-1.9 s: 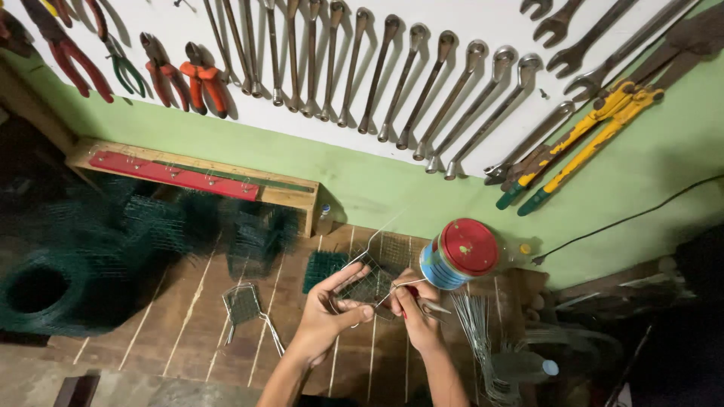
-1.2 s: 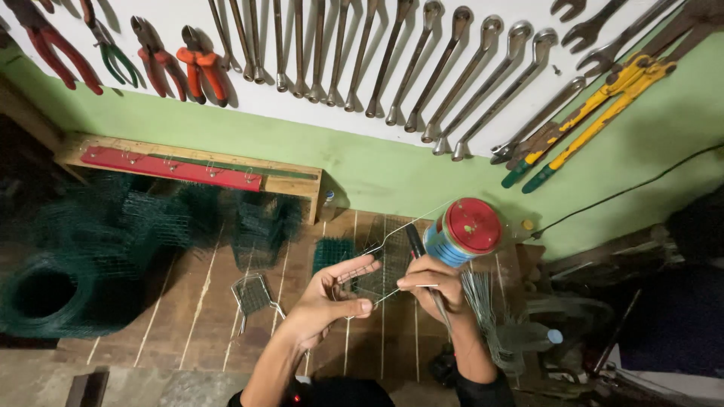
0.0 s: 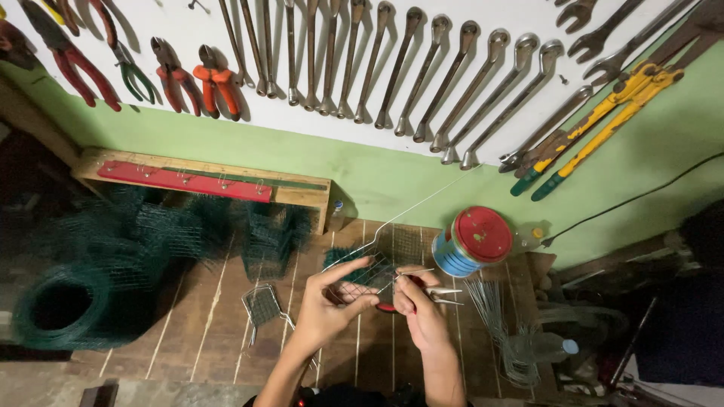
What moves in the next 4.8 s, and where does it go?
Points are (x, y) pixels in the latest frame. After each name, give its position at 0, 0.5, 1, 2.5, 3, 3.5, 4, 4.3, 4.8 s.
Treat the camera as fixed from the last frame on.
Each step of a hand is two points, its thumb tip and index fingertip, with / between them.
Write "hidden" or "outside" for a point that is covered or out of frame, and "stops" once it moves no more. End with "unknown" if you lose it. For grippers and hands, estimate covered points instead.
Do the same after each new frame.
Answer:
bent wire frame with mesh: (364, 278) (363, 278) (354, 278) (353, 284) (360, 287) (368, 292) (364, 286) (365, 282) (351, 285)
red and black long-nose pliers: (421, 295) (409, 297) (396, 307) hidden (402, 300) (416, 281) hidden hidden hidden
left hand: (374, 300)/(369, 261) (370, 301)/(363, 260) (363, 298)/(356, 261) (362, 303)/(356, 267) (366, 318)/(359, 268) (370, 318)/(374, 274) (360, 301)/(365, 288) (362, 301)/(365, 288) (361, 311)/(350, 269)
right hand: (404, 281)/(402, 273) (413, 279)/(403, 265) (402, 286)/(388, 296) (391, 287)/(392, 291) (396, 299)/(397, 291) (400, 304)/(401, 277) (397, 286)/(398, 295) (394, 286)/(391, 299) (392, 293)/(399, 300)

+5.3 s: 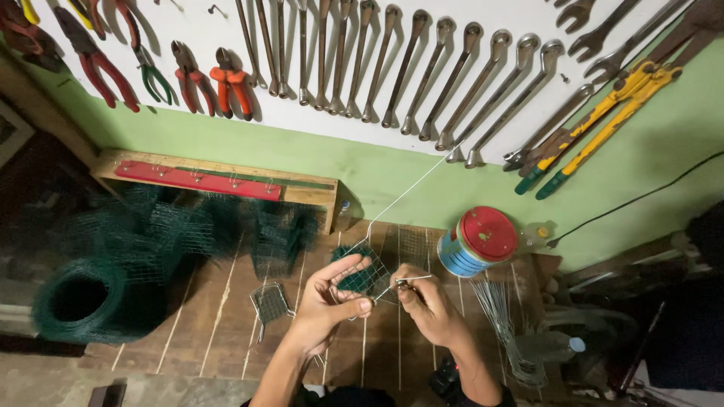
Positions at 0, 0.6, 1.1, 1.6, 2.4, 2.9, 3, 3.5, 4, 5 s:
left hand: (365, 304)/(359, 257) (366, 302)/(363, 256) (368, 300)/(364, 254) (369, 304)/(364, 256) (365, 309)/(375, 264) (367, 310)/(378, 264) (369, 309)/(370, 260) (364, 299)/(362, 256) (367, 297)/(366, 251) (367, 297)/(370, 250)
right hand: (396, 289)/(396, 290) (407, 288)/(398, 294) (408, 292)/(403, 287) (407, 289)/(406, 299) (403, 308)/(402, 297) (405, 307)/(395, 279) (404, 301)/(398, 281) (393, 286)/(395, 284) (409, 284)/(390, 300) (407, 289)/(399, 284)

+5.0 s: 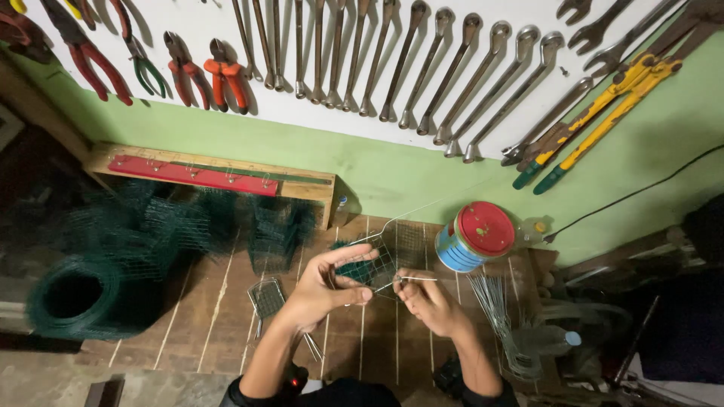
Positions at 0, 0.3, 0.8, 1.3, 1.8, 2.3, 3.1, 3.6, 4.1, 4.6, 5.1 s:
bent wire frame with mesh: (365, 265) (367, 272) (365, 271) (365, 272) (370, 276) (364, 267) (377, 279) (403, 280) (424, 279) (424, 278) (430, 278)
red and black long-nose pliers: (405, 285) (407, 289) (407, 288) (406, 291) (410, 289) (417, 276) (423, 292) (457, 293) (468, 288) (463, 288) (470, 295)
left hand: (367, 295)/(370, 247) (370, 304)/(370, 254) (369, 302)/(367, 254) (368, 304)/(369, 254) (371, 304)/(377, 257) (370, 295)/(362, 247) (393, 296)/(380, 266) (415, 298)/(408, 273) (437, 299)/(422, 260) (442, 302)/(423, 257) (443, 306)/(427, 257)
right hand: (407, 286)/(399, 281) (402, 288)/(403, 296) (402, 287)/(404, 294) (398, 290)/(401, 296) (408, 296)/(407, 289) (393, 277)/(402, 260) (408, 278)/(415, 265) (443, 280)/(442, 273) (469, 275)/(456, 275) (466, 278)/(455, 274) (492, 291)/(462, 277)

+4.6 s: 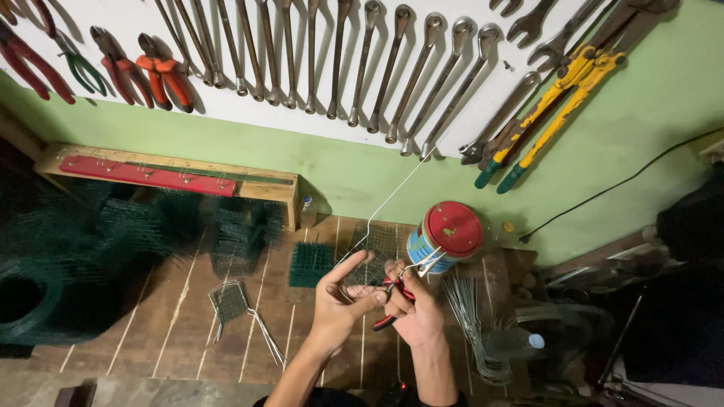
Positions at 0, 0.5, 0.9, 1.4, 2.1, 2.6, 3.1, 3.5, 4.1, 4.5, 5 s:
bent wire frame with mesh: (366, 274) (371, 274) (372, 274) (370, 272) (370, 276) (368, 273) (356, 264) (345, 267) (340, 254) (338, 254) (344, 259)
red and black long-nose pliers: (407, 284) (412, 292) (414, 297) (407, 294) (404, 297) (401, 286) (397, 275) (379, 257) (374, 266) (379, 265) (387, 268)
left hand: (381, 298)/(365, 252) (380, 302)/(369, 252) (380, 303)/(372, 252) (378, 302)/(369, 251) (378, 301)/(372, 253) (375, 299)/(366, 251) (366, 289)/(342, 245) (322, 273)/(319, 252) (323, 271)/(320, 250) (322, 273)/(321, 248) (328, 278)/(331, 273)
right hand: (409, 274)/(400, 270) (432, 286)/(407, 273) (423, 284)/(401, 287) (419, 283)/(397, 282) (413, 280)/(398, 272) (402, 275)/(407, 267) (380, 267)/(379, 269) (373, 243)/(367, 248) (363, 254)/(366, 235) (362, 257)/(370, 235) (374, 258)/(375, 237)

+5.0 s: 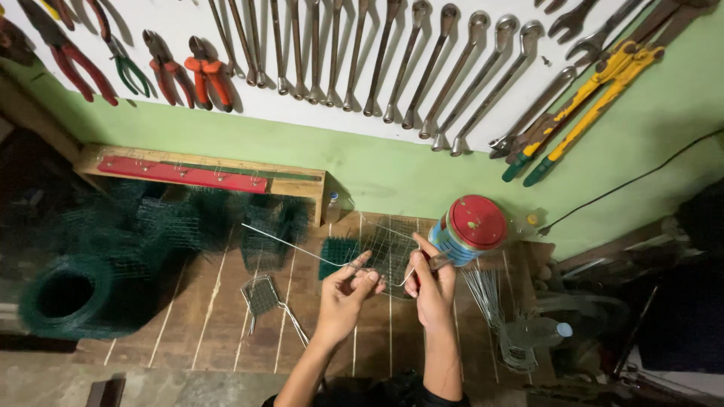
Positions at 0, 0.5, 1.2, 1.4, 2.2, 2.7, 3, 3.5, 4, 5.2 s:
bent wire frame with mesh: (387, 257) (381, 249) (374, 241) (373, 241) (368, 240) (366, 242) (361, 241) (356, 241) (357, 243) (356, 247)
red and black long-nose pliers: (430, 265) (425, 268) (407, 286) (406, 278) (397, 278) (397, 275) (393, 274) (379, 293) (378, 267) (381, 274)
left hand: (373, 275)/(375, 271) (368, 269)/(369, 258) (361, 264)/(358, 248) (360, 263)/(354, 246) (357, 263)/(358, 257) (360, 267)/(354, 252) (364, 266)/(356, 247) (361, 265)/(350, 247) (363, 267)/(353, 251) (362, 274)/(355, 257)
right hand: (417, 256)/(416, 235) (401, 268)/(414, 236) (382, 273)/(387, 264) (381, 272)/(385, 267) (380, 267)/(378, 264) (380, 267)/(380, 264) (376, 267)/(374, 265) (387, 276)/(387, 259) (379, 274)/(375, 265) (371, 274)/(380, 263)

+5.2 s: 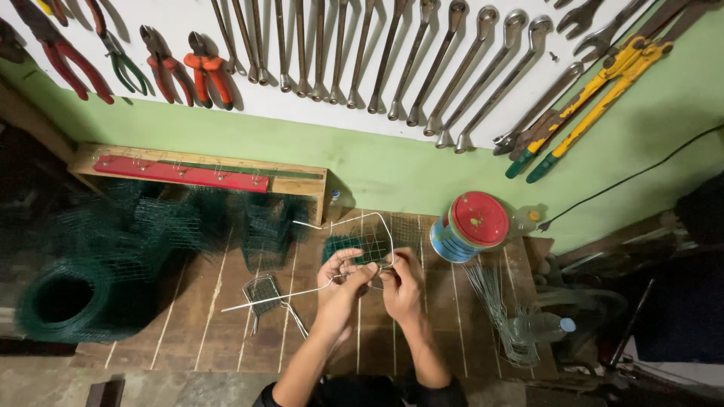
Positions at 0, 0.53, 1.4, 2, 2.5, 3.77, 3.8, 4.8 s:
bent wire frame with mesh: (363, 243) (363, 239) (373, 270) (363, 254) (366, 244) (396, 243) (397, 242) (410, 246)
red and black long-nose pliers: (388, 269) (386, 259) (392, 302) (383, 299) hidden hidden hidden (465, 279)
left hand: (370, 270)/(362, 253) (368, 260)/(359, 248) (385, 264)/(378, 267) (377, 264)/(366, 270) (376, 267)/(362, 262) (407, 268)/(394, 257) (409, 268)/(395, 257) (406, 258)/(375, 235)
right hand: (378, 270)/(387, 258) (388, 265)/(383, 256) (399, 269)/(385, 291) (392, 273)/(379, 275) (388, 275)/(383, 268) (412, 285)/(410, 276) (415, 282)/(413, 275) (444, 262)/(442, 257)

